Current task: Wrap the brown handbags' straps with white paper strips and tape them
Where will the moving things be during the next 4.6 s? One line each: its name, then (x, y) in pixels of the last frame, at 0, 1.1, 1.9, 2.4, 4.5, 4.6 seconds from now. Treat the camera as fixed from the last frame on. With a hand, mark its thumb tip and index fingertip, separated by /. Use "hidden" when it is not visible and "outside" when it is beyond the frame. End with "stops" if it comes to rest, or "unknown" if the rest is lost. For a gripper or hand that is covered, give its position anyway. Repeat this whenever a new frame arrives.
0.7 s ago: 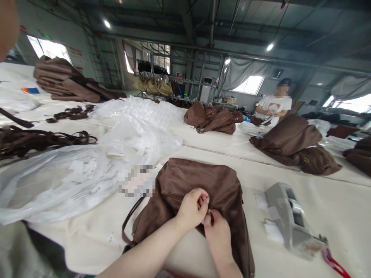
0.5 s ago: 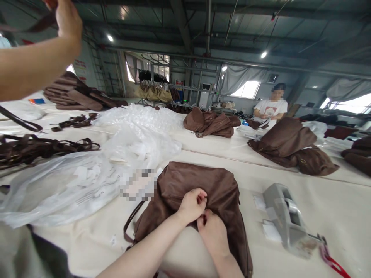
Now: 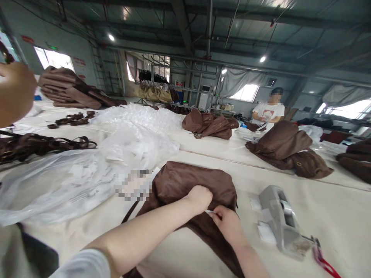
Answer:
brown handbag: (191, 193) (193, 195) (191, 196) (191, 195) hidden (208, 180)
left hand: (209, 206)/(208, 202) (210, 202)/(211, 197) (190, 189)/(195, 174) (188, 190)/(193, 175) (162, 178)/(156, 177) (167, 185)/(160, 183)
right hand: (213, 213)/(214, 218) (219, 209)/(218, 213) (208, 207)/(203, 206) (216, 207)/(211, 211) unknown

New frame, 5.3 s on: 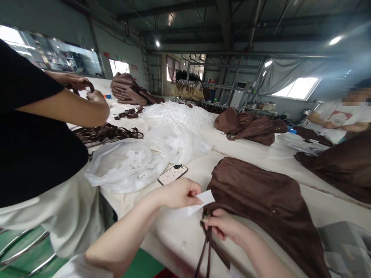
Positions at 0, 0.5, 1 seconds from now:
brown handbag: (258, 201) (275, 214) (274, 212)
white paper strip: (187, 207) outside outside
left hand: (200, 207)/(196, 205) (196, 241)/(182, 243) (198, 251)/(194, 254)
right hand: (203, 223)/(207, 228) (232, 245)/(224, 245) (229, 209)/(223, 212)

